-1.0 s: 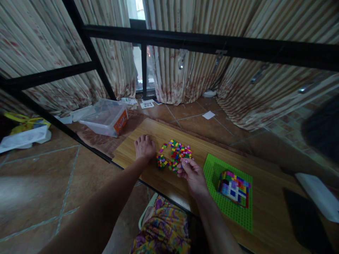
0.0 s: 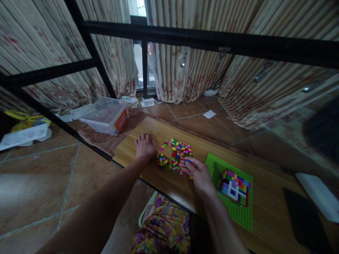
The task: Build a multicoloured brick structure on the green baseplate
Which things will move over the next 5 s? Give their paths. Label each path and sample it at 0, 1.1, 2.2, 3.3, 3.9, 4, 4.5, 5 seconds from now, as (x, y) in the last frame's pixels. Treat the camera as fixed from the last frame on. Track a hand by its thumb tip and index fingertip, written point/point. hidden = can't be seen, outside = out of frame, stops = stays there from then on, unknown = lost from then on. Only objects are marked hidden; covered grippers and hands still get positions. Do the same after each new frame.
right hand: (185, 161)/(184, 159) (186, 149)/(182, 147) (178, 153)/(172, 147) (189, 156)/(190, 157) (187, 151)/(184, 155) (187, 151)/(184, 158) (172, 163)/(169, 160) (171, 163)/(168, 164)

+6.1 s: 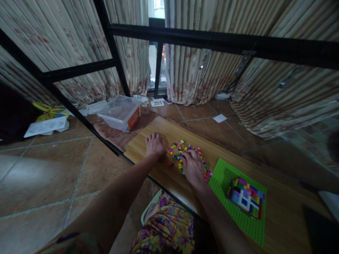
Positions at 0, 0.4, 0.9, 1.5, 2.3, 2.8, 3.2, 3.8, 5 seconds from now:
pink brick: hidden hidden hidden hidden hidden hidden (200, 154) (237, 187) (264, 192)
right hand: (183, 158)/(181, 156) (175, 159)/(174, 155) (182, 161)/(181, 160) (207, 171)/(205, 168) (193, 154)/(191, 154) (199, 154)/(197, 153) (201, 154)/(198, 155) (242, 190)/(233, 183) (267, 194)/(266, 193)

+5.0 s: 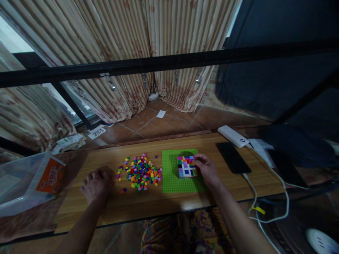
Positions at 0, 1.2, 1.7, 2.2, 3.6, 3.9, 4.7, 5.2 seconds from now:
pink brick: (192, 158) (192, 161) (188, 164) (182, 164) hidden hidden hidden hidden
right hand: (192, 160)/(194, 158) (194, 161)/(193, 162) (190, 165)/(189, 166) (183, 166)/(179, 166) (162, 183)/(159, 182) (160, 182)/(158, 185) (162, 179)/(160, 180) (161, 180)/(158, 180)

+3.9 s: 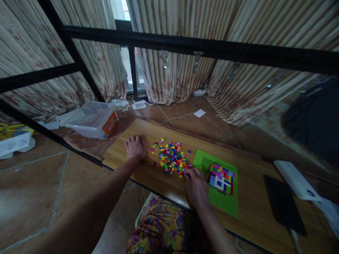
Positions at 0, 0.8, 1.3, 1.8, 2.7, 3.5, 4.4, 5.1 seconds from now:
pink brick: hidden hidden hidden (189, 168) (188, 169) (210, 173) (221, 168) (221, 170)
right hand: (187, 174)/(183, 175) (191, 172)/(187, 172) (190, 172)/(185, 171) (191, 171)/(189, 167) (190, 172)/(186, 170) (212, 177)/(207, 173) (223, 176)/(220, 171) (224, 173)/(230, 169)

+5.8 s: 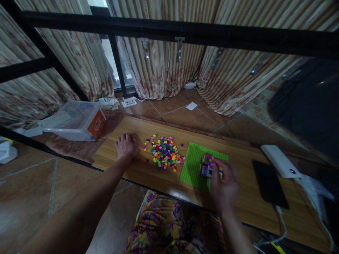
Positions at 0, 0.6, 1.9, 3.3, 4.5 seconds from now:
pink brick: hidden (183, 158) (214, 163) (218, 166) hidden
right hand: (215, 166)/(213, 161) (185, 158)/(181, 158) (216, 166)/(213, 165) (218, 165)/(219, 163) (185, 163)/(182, 162)

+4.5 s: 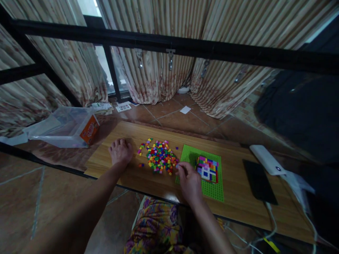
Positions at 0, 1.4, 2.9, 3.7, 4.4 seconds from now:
pink brick: (177, 166) (214, 165) (209, 163) hidden hidden
small toy brick: hidden hidden hidden (167, 161) (217, 166)
right hand: (180, 166)/(177, 166) (215, 164)/(214, 164) (211, 165)/(209, 162) (168, 163)/(168, 163) (217, 167)/(216, 167)

